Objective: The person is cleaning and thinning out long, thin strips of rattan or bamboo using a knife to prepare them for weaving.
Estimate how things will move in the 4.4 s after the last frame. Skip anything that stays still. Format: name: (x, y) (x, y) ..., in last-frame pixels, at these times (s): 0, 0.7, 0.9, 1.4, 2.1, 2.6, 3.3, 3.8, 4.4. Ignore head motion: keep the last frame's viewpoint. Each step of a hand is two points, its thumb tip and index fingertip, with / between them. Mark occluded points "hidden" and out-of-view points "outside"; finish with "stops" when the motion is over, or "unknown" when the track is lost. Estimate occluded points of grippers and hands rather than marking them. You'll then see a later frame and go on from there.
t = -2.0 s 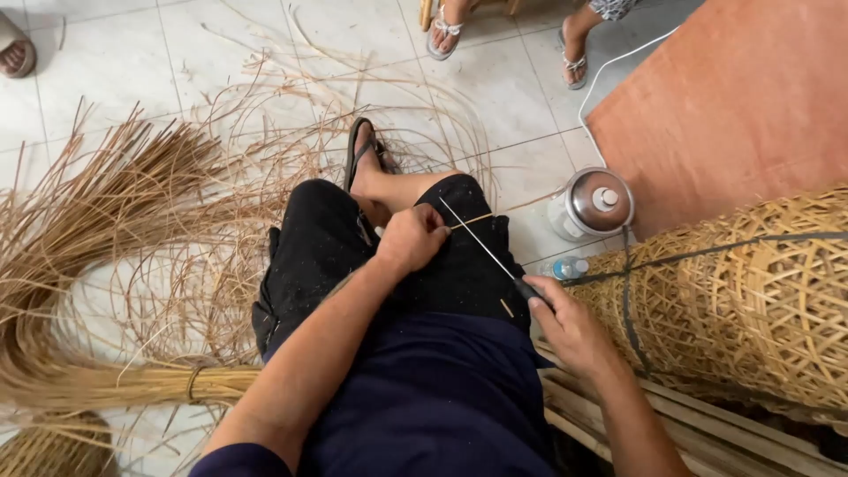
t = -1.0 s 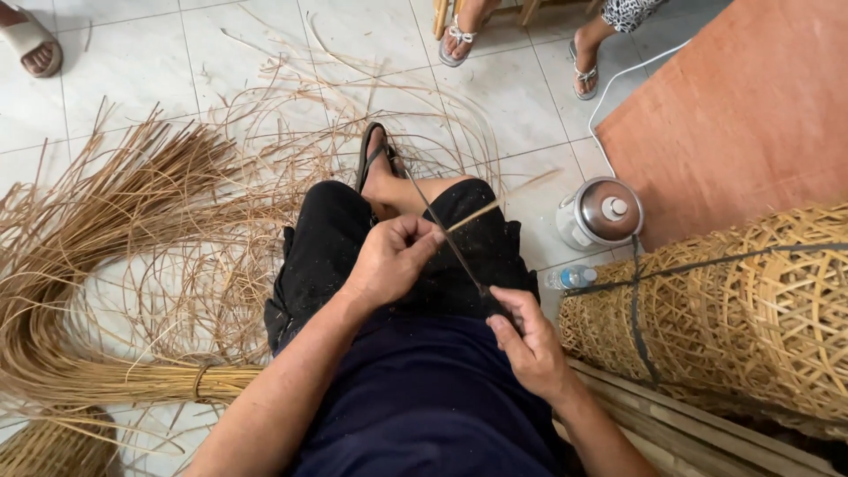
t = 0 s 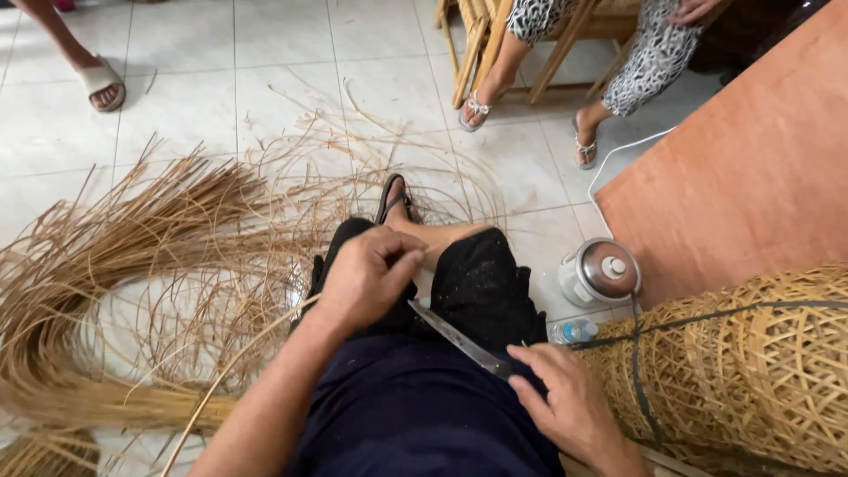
long knife with black handle: (488, 362) (502, 374) stops
long thin rattan strip: (411, 256) (477, 281) (475, 286) (476, 295) (471, 304) (469, 315) (429, 300) (460, 305) (485, 290)
left hand: (415, 259)/(418, 253) (466, 288)/(477, 282) (466, 292)/(475, 289) (469, 303)/(480, 299) (461, 309)/(472, 305) (460, 315)/(470, 316) (406, 308)/(414, 308) (445, 312)/(446, 303) (484, 292)/(480, 277)
right hand: (515, 382)/(512, 352) (494, 277)/(483, 253) (481, 287)/(479, 256) (484, 288)/(468, 273) (473, 307)/(484, 296) (479, 312)/(491, 319) (535, 273)/(535, 293) (479, 307)/(462, 307) (513, 305)/(489, 316)

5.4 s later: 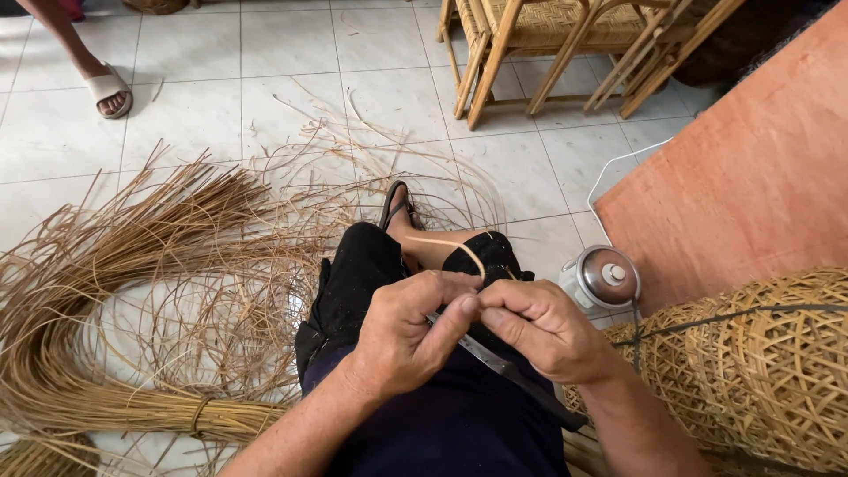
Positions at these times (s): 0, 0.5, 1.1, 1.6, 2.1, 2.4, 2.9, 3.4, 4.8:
long thin rattan strip: (477, 272) (477, 297) (508, 302) (473, 284) (471, 311) (499, 290) (474, 291) (457, 314) (507, 298)
left hand: (471, 305)/(473, 298) (505, 325)/(470, 294) (503, 299)/(474, 322) (458, 269)/(443, 293) (485, 272)/(463, 301) (521, 310)/(500, 299) (518, 294)/(488, 322) (446, 293)/(432, 331) (529, 315)/(523, 296)
right hand: (489, 318)/(478, 330) (502, 315)/(486, 335) (536, 309)/(516, 325) (546, 293)/(527, 304) (502, 322)/(506, 318) (515, 298)/(544, 314) (508, 310)/(535, 327) (553, 312)/(535, 324) (539, 304)/(518, 322)

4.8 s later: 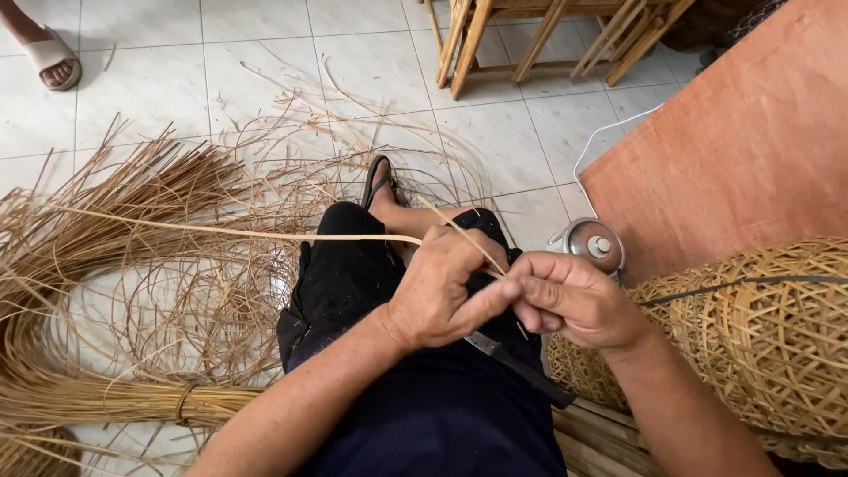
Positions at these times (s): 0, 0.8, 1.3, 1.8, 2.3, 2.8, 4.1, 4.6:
long thin rattan strip: (493, 272) (475, 277) (460, 292) (476, 280) (480, 281) (463, 299) (503, 294) (476, 283)
left hand: (516, 289)/(510, 269) (462, 240)/(469, 254) (464, 250)/(452, 261) (504, 304)/(489, 273) (471, 250)/(475, 262) (467, 253)/(450, 262) (503, 277)/(498, 294) (460, 241)/(467, 258)
right hand: (526, 277)/(504, 295) (525, 282)/(507, 294) (511, 304)/(498, 305) (517, 291)/(498, 301) (515, 291)/(496, 294) (499, 328)/(479, 311) (524, 303)/(497, 293) (530, 314)/(504, 307)

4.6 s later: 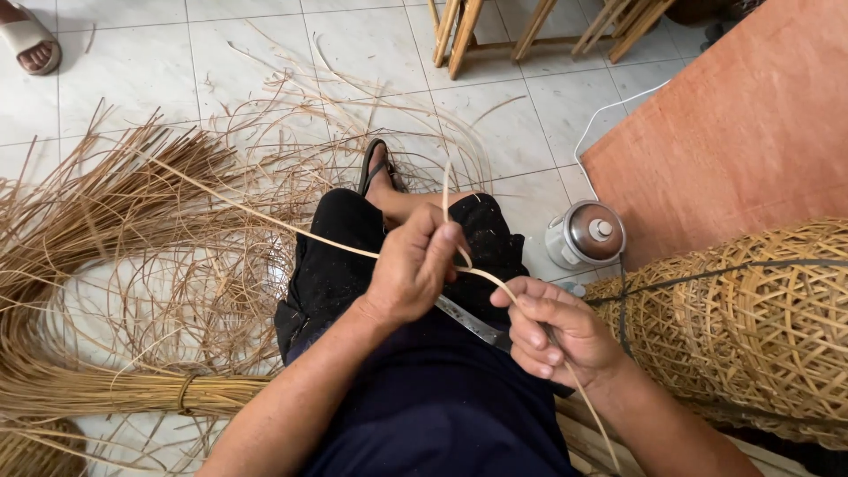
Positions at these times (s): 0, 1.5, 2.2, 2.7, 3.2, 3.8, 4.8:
long thin rattan strip: (470, 270) (522, 196) (470, 205) (563, 219) (487, 263) (444, 274) (434, 300)
right hand: (526, 301)/(500, 295) (695, 254)/(653, 238) (619, 302)/(597, 298) (688, 310)/(660, 310) (521, 284)/(507, 294) (464, 285)/(453, 291) (450, 301)/(440, 317)

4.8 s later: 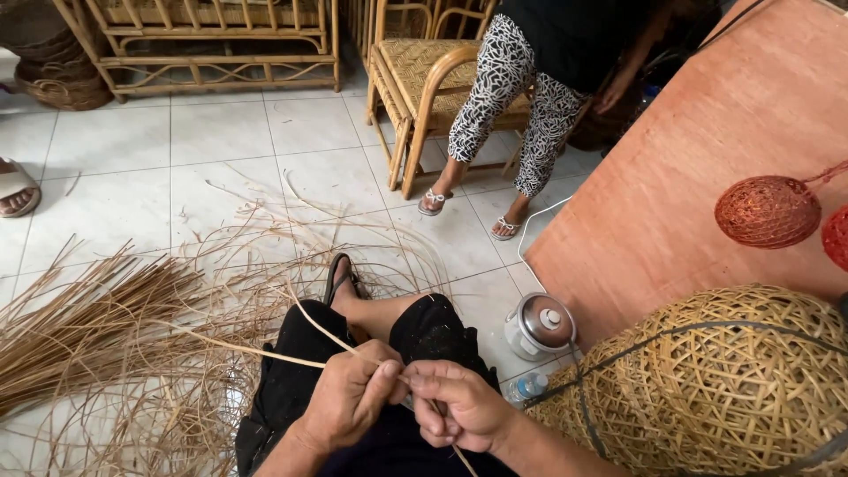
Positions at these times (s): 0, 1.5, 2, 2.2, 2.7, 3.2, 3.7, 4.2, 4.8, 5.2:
long thin rattan strip: (401, 378) (415, 390) (411, 397) (396, 391) (389, 381) (418, 368) (395, 380) (388, 381) (421, 359) (385, 372)
left hand: (394, 365)/(397, 387) (420, 389)/(402, 393) (405, 387)/(395, 400) (381, 362)/(386, 384) (380, 329)/(366, 349) (418, 360)/(411, 369) (384, 347)/(392, 358) (373, 354)/(366, 368) (426, 357)/(410, 364) (373, 332)/(379, 349)
right hand: (416, 380)/(409, 395) (432, 391)/(425, 406) (425, 397)/(416, 412) (430, 397)/(421, 409) (439, 395)/(421, 392) (441, 378)/(419, 376) (439, 391)/(421, 397) (457, 394)/(440, 400) (437, 375)/(419, 379) (434, 386)/(415, 391)

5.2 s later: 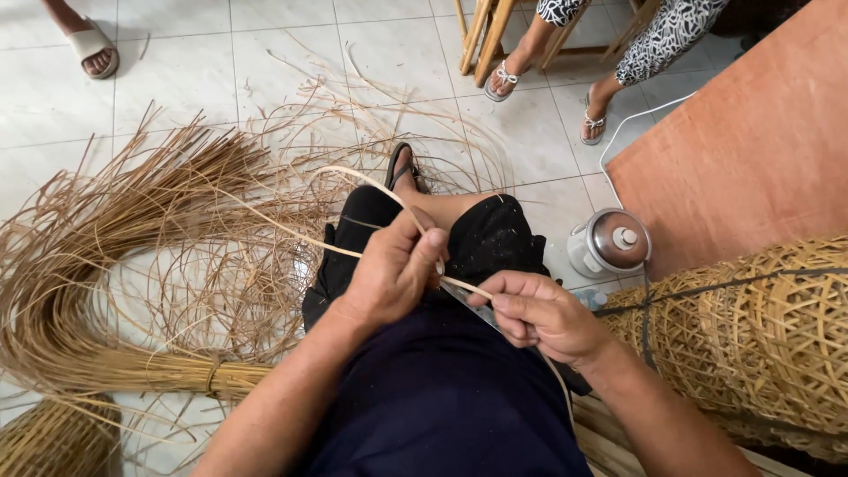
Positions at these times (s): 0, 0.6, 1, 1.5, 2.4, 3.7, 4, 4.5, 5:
long knife with black handle: (493, 321) (493, 321) (493, 321) (493, 321) (493, 321) (517, 303) (445, 277) (418, 272) (419, 273)
long thin rattan strip: (448, 280) (475, 289) (451, 290) (460, 293) (446, 294) (439, 241) (402, 237) (398, 247) (399, 259)
left hand: (440, 236)/(445, 255) (488, 289)/(463, 279) (437, 244)/(444, 265) (478, 302)/(459, 281) (441, 260)/(431, 259) (424, 248)/(424, 255) (391, 246)/(387, 260) (387, 261)/(387, 272) (382, 267)/(385, 274)
right hand: (499, 300)/(478, 303) (491, 299)/(475, 302) (495, 309)/(472, 312) (479, 295)/(459, 306) (487, 310)/(468, 320) (534, 358)/(515, 331) (469, 323)/(455, 290) (452, 314)/(436, 286) (450, 322)/(434, 294)

